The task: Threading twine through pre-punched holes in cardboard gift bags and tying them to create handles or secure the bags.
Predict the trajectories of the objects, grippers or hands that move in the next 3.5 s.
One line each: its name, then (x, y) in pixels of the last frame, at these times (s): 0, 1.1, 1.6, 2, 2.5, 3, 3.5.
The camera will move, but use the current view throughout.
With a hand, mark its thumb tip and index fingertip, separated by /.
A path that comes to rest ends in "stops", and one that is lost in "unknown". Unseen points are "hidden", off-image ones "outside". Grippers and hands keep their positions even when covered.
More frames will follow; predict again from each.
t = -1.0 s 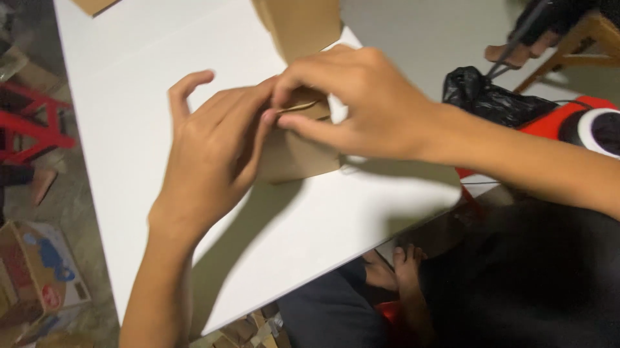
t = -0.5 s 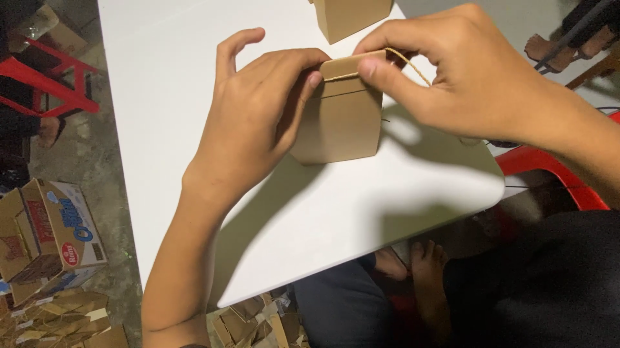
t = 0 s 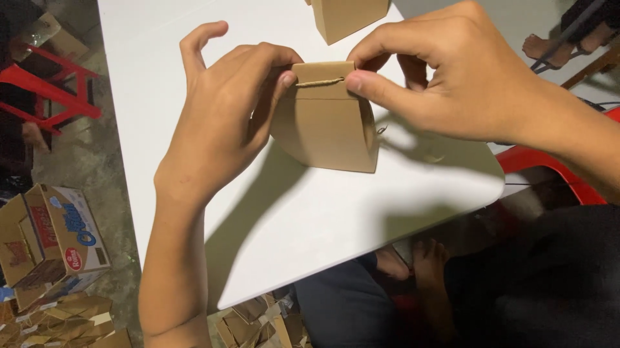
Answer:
brown cardboard gift bag: (326, 121) (305, 142) (302, 141) (306, 149) (302, 132) (301, 131) (307, 143)
piece of tan twine: (334, 81) (331, 66) (310, 50) (322, 63) (334, 75) (328, 96) (335, 71)
left hand: (282, 69)/(292, 76) (242, 79)/(268, 79) (235, 81)/(264, 76) (255, 85)/(277, 82) (251, 76)/(284, 70) (249, 72)/(289, 61) (336, 101)/(322, 53)
right hand: (351, 80)/(357, 79) (467, 42)/(352, 69) outside/(425, 13) unknown

